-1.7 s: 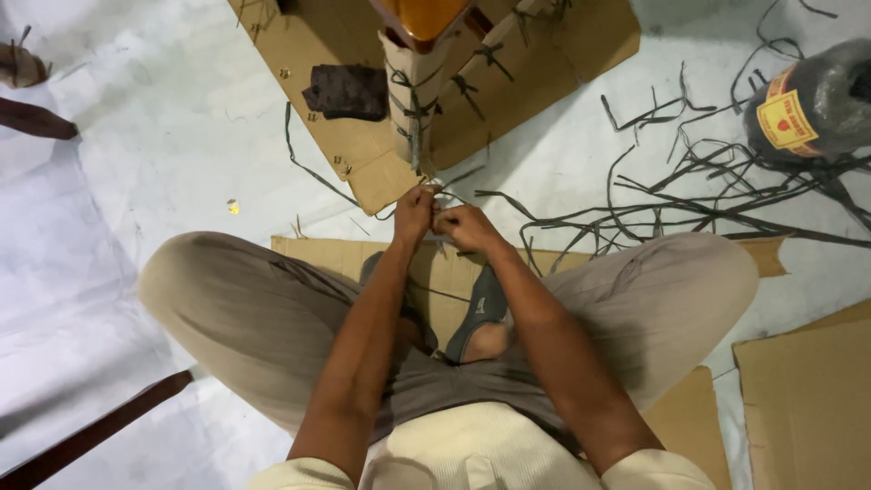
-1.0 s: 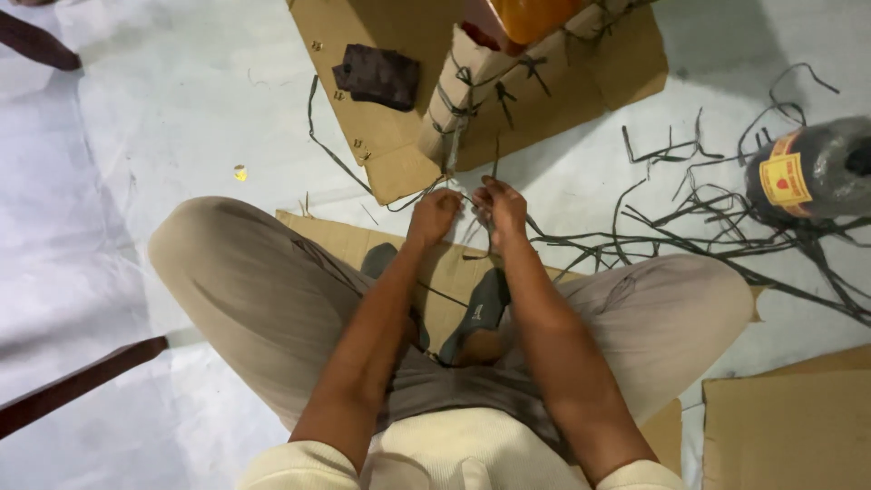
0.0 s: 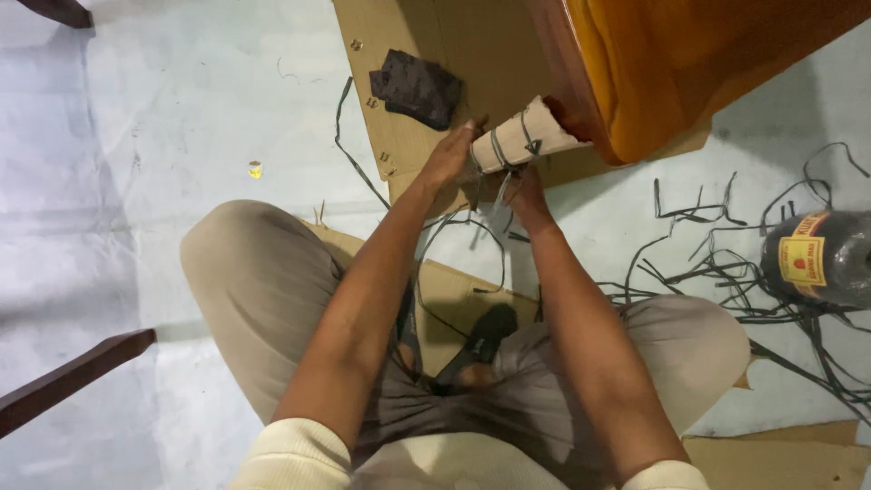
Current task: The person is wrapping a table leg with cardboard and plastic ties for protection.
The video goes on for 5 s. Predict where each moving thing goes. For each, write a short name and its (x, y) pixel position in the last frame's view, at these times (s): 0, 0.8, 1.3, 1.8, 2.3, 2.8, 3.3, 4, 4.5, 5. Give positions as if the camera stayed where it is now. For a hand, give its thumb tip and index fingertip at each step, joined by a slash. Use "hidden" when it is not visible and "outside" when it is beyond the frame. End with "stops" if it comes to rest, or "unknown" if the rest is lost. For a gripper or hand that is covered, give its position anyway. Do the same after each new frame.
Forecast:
short dark plastic tie: (495, 177) (477, 162) (482, 174) (477, 182) (480, 181) (472, 171) stops
left hand: (471, 124)/(480, 127) (458, 154)/(457, 149) (465, 153)/(459, 157) (472, 170)/(470, 171) (480, 174)/(481, 177) (468, 174)/(468, 172) (474, 177)/(472, 176) (478, 180)/(476, 177) (476, 182)/(470, 181) (468, 180)/(462, 178)
right hand: (500, 171)/(498, 161) (513, 178)/(507, 180) (503, 181)/(501, 179) (495, 182)/(490, 187) (476, 192)/(472, 196) (468, 185)/(473, 182) (476, 164)/(481, 160) (486, 165)/(483, 169) (489, 174)/(486, 164) (489, 176)/(485, 170)

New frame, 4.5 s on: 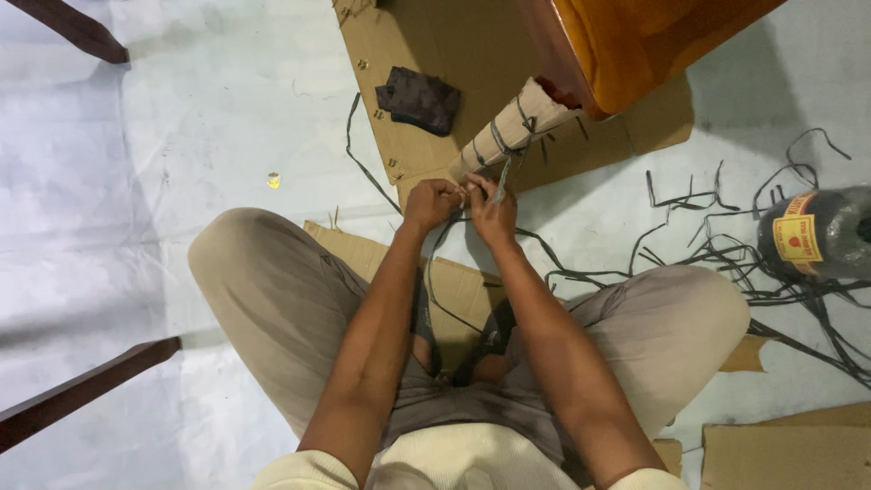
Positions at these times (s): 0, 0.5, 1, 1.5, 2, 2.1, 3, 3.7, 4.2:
short dark plastic tie: (464, 184) (461, 184) (463, 178) (462, 173) (461, 174) (462, 176) (457, 180) (462, 166) (461, 167)
left hand: (461, 194)/(455, 193) (453, 192)/(447, 191) (446, 167)/(455, 172) (459, 178)/(461, 177) (460, 180)/(460, 171) (458, 186)/(457, 174) (447, 174)/(442, 175) (446, 152)/(443, 156) (449, 161)/(445, 163)
right hand: (472, 185)/(470, 176) (471, 187)/(468, 182) (472, 182)/(473, 180) (467, 179)/(472, 177) (468, 180)/(468, 175) (469, 183)/(467, 178) (472, 179)/(479, 179) (485, 186)/(488, 181) (470, 183)/(467, 178)

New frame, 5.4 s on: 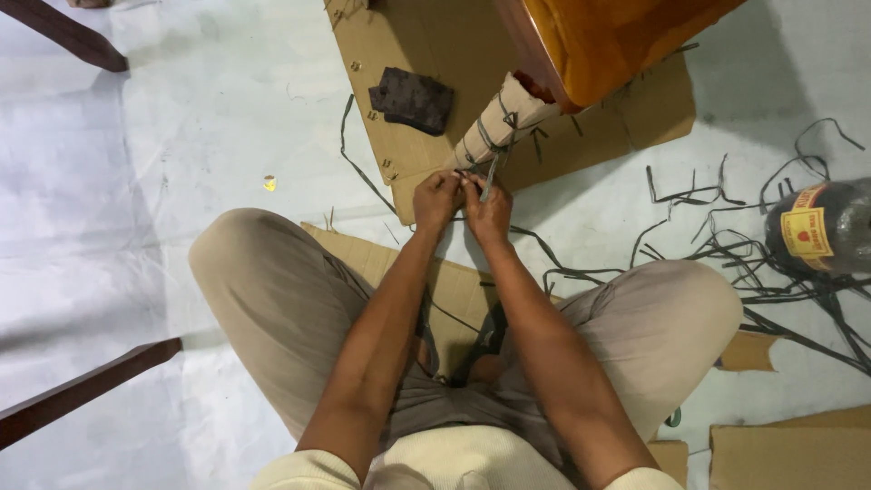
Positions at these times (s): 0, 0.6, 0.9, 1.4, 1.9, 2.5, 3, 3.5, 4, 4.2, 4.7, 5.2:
short dark plastic tie: (461, 173) (460, 174) (460, 173) (458, 172) (462, 174) (460, 175) (463, 174) (462, 176) (460, 185) (462, 184) (452, 149) (452, 149)
left hand: (454, 175)/(458, 179) (454, 175)/(452, 179) (453, 174)/(454, 182) (451, 172)/(449, 175) (452, 181)/(451, 180) (455, 182)/(452, 176) (451, 172)/(449, 169) (447, 167)/(445, 164) (448, 185)/(446, 179) (452, 197)/(454, 190) (470, 213)/(470, 211) (481, 230)/(482, 225)
right hand: (465, 179)/(468, 176) (463, 179)/(467, 177) (464, 178)/(472, 178) (464, 181)/(465, 178) (466, 184)/(466, 178) (463, 183)/(462, 179) (472, 186)/(478, 185) (470, 190)/(476, 188) (466, 200)/(466, 197) (466, 205)/(467, 199) (482, 228)/(484, 223) (535, 236)/(545, 233)

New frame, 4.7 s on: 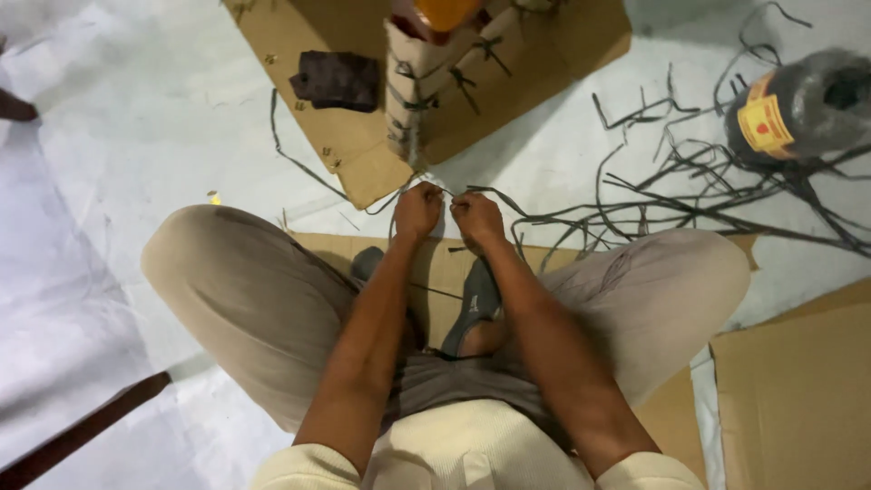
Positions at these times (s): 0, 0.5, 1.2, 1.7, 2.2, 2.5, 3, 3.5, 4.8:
short dark plastic tie: hidden hidden hidden hidden hidden hidden (537, 156) (482, 181) (440, 178)
long curved dark plastic strip: (599, 185) (599, 185) (565, 191) (547, 209) (543, 208) (543, 208) (543, 191) (543, 179) (576, 155)
left hand: (437, 194)/(438, 191) (451, 208)/(452, 203) (459, 217)/(460, 212) (458, 221)/(458, 214) (459, 222)/(461, 216) (459, 222)/(459, 216) (474, 203)/(472, 195) (489, 185)/(489, 190) (442, 170)/(441, 175)
right hand: (452, 205)/(454, 200) (511, 202)/(521, 197) (545, 200)/(552, 197) (568, 196)/(566, 201) (605, 226)/(607, 238) (595, 194)/(599, 188) (539, 160)/(537, 162) (531, 160)/(530, 158) (447, 190)/(449, 180)

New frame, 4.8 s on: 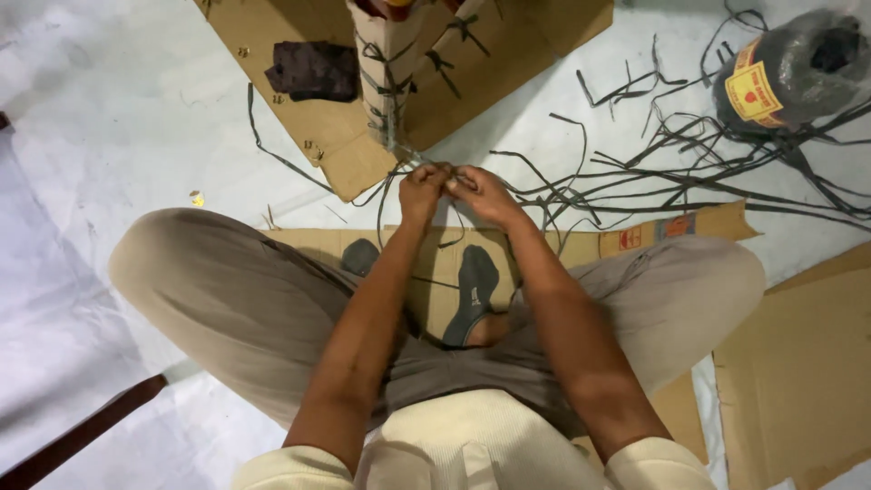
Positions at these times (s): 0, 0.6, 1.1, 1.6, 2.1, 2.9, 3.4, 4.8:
short dark plastic tie: (442, 174) (440, 134) (420, 150) (410, 145) (399, 152) stops
left hand: (443, 166)/(443, 171) (357, 142)/(358, 137) (364, 100)/(383, 108) (369, 104)/(382, 109) (369, 148)/(369, 149) (393, 158)/(393, 162) (395, 166)/(396, 169) (384, 153)/(388, 151)
right hand: (450, 186)/(451, 175) (494, 142)/(494, 134) (422, 123)/(416, 117) (412, 123)/(412, 105) (435, 152)/(434, 150) (401, 174)/(397, 164) (405, 170)/(401, 164) (399, 156)/(405, 154)

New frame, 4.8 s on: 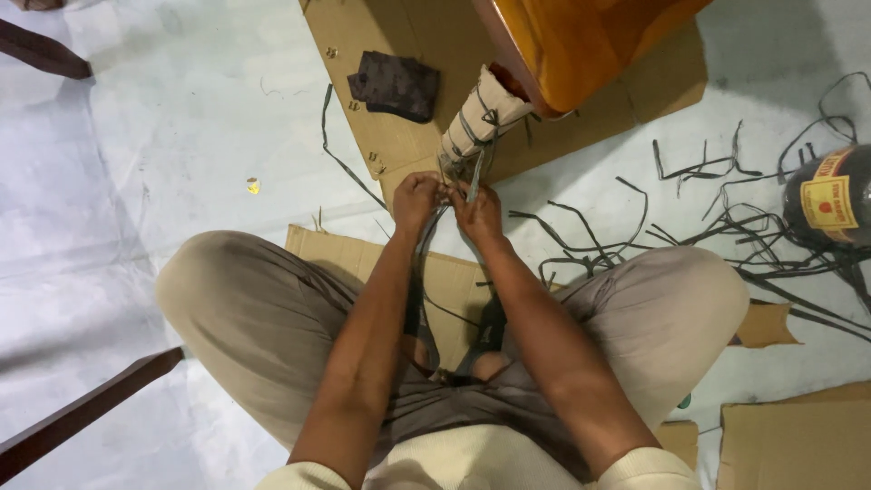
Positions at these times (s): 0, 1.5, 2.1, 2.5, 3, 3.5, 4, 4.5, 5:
left hand: (434, 180)/(437, 176) (437, 199)/(434, 195) (422, 181)/(416, 182) (421, 194)/(427, 182) (443, 197)/(444, 197) (433, 182)/(436, 188) (437, 183)/(436, 185) (440, 183)/(439, 190) (436, 197)/(438, 187)
right hand: (451, 190)/(456, 187) (451, 203)/(453, 195) (483, 187)/(486, 180) (468, 195)/(471, 191) (456, 194)/(451, 186) (444, 196)/(450, 192) (444, 191)/(444, 192) (451, 195)/(458, 190) (446, 197)/(446, 192)

